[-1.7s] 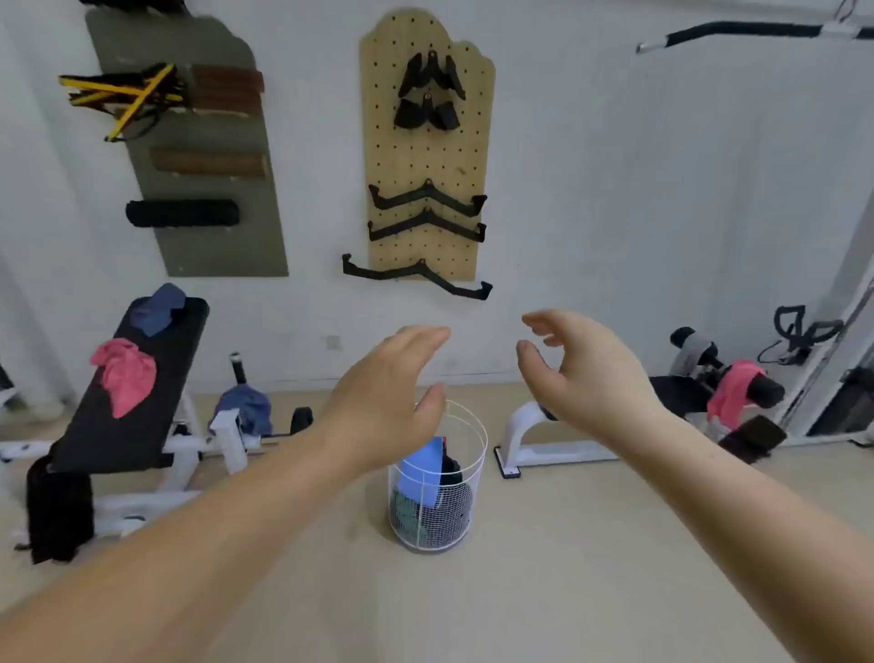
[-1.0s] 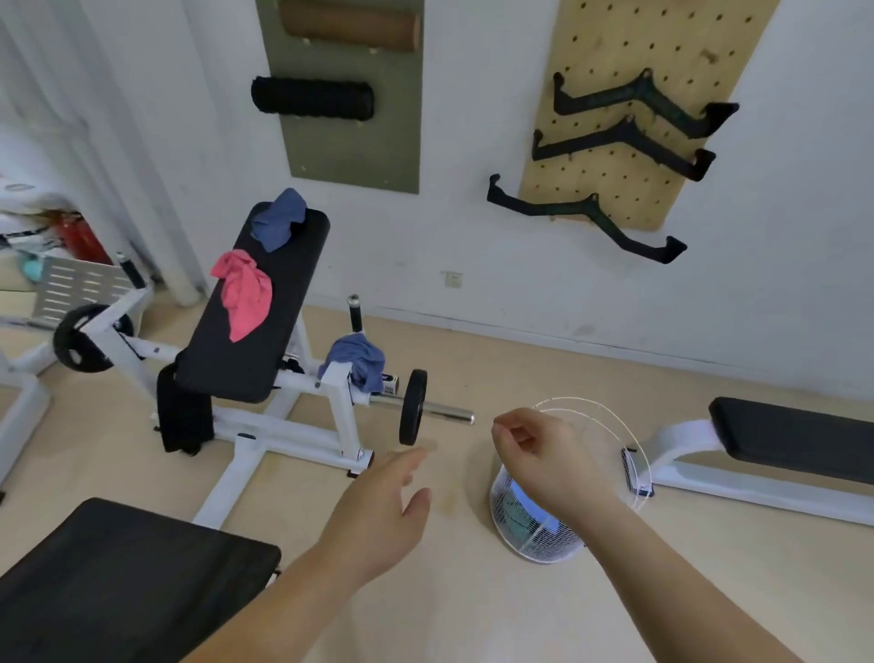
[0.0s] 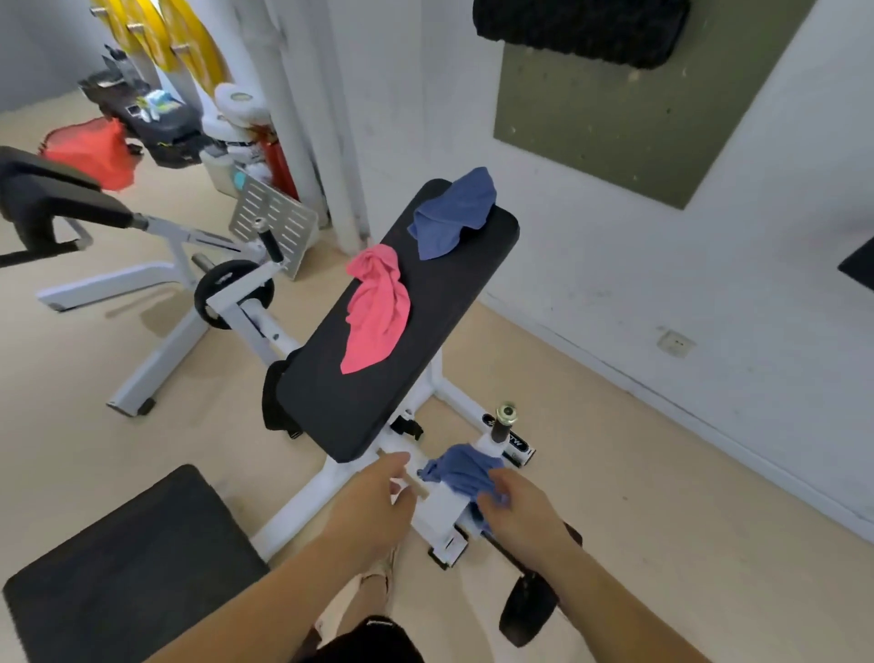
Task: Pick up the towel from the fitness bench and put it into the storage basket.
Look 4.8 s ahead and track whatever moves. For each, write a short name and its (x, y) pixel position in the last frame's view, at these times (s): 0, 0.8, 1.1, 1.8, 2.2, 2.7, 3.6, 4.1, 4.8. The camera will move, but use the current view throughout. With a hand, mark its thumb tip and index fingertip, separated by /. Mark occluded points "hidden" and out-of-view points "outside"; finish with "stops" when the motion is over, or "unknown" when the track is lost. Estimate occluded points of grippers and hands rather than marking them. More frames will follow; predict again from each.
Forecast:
blue towel: (466, 474) (469, 436) (471, 384) (474, 331) (491, 343) (518, 387) outside outside outside
pink towel: (376, 308) (376, 308) (381, 295) (388, 337) (437, 290) (423, 345) outside outside outside
blue towel: (452, 213) (452, 213) (452, 213) (452, 213) (452, 213) (463, 222) outside outside outside
left hand: (409, 488)/(408, 456) (380, 381)/(390, 373) (374, 298)/(374, 288) (384, 280)/(391, 287) (427, 187)/(428, 185) (443, 245)/(445, 246) outside outside outside
right hand: (491, 501)/(495, 510) (458, 375)/(466, 384) (445, 271)/(447, 279) (448, 216)/(449, 228) (469, 212)/(474, 228) (502, 251)/(502, 265) outside unknown

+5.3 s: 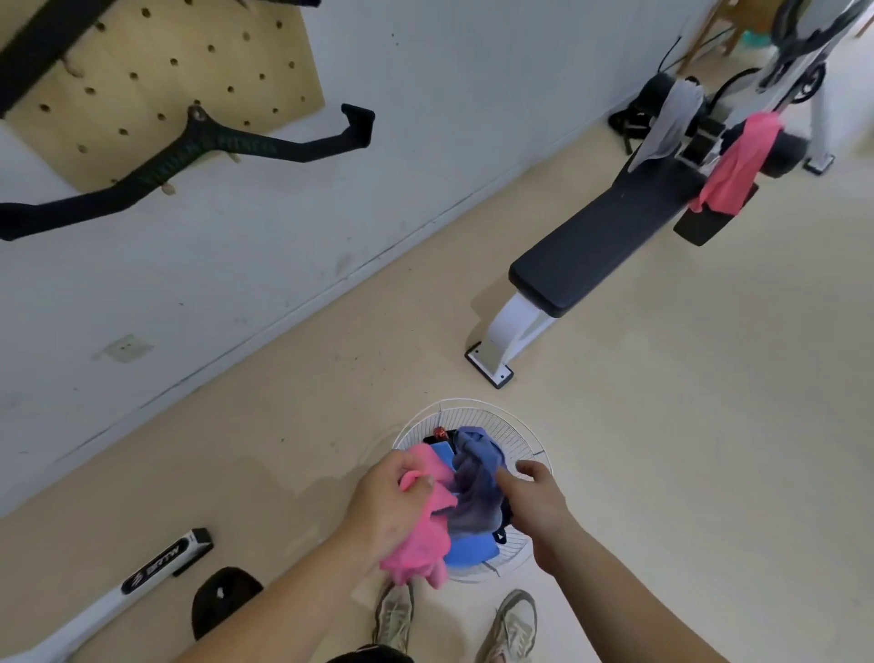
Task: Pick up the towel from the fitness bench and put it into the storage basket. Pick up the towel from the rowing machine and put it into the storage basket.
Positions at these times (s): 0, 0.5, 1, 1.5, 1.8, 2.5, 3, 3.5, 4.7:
pink towel: (423, 517) (440, 464) stops
pink towel: (739, 164) (739, 164) (739, 164) (739, 164) (739, 164) (739, 164) (739, 161) (716, 204) (743, 160)
light gray towel: (669, 122) (669, 122) (669, 122) (669, 122) (669, 122) (669, 122) (669, 122) (666, 112) (781, 179)
left hand: (419, 483)/(426, 480) (429, 481)/(445, 472) (613, 615)/(623, 618) (804, 426)/(815, 422) outside outside (768, 57)/(760, 60) (720, 89)/(706, 90) (851, 108)/(860, 111)
right hand: (498, 478)/(503, 475) (573, 549)/(562, 555) outside outside outside outside (814, 57)/(813, 64) (771, 115)/(761, 121) (864, 25)/(861, 39)

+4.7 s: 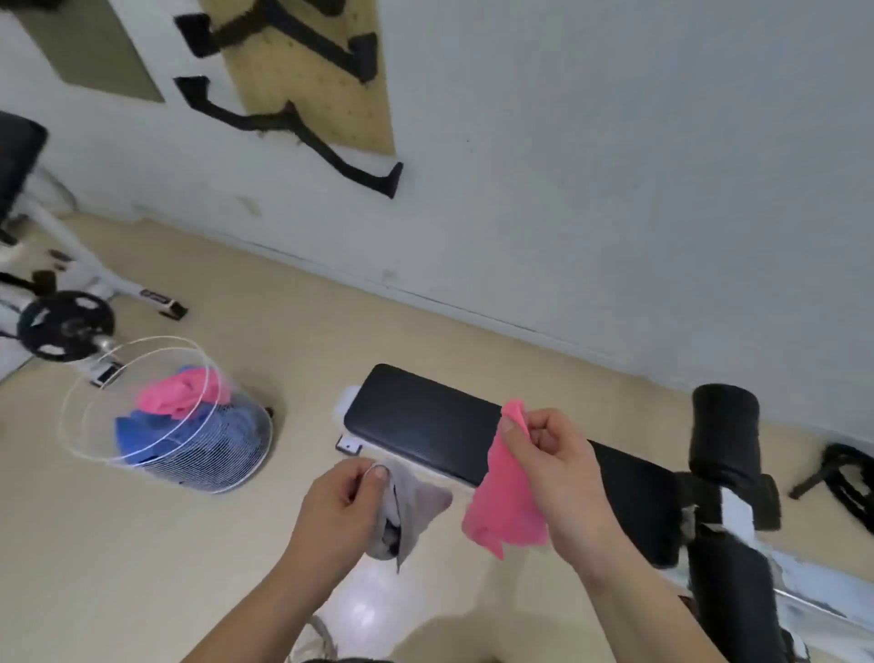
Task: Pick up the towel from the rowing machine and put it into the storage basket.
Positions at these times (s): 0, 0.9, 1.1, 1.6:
pink towel: (505, 492) (129, 481) (96, 427) (117, 376)
light gray towel: (404, 509) outside outside (49, 357)
left hand: (376, 472)/(387, 494) outside outside outside
right hand: (503, 418)/(509, 439) outside outside outside

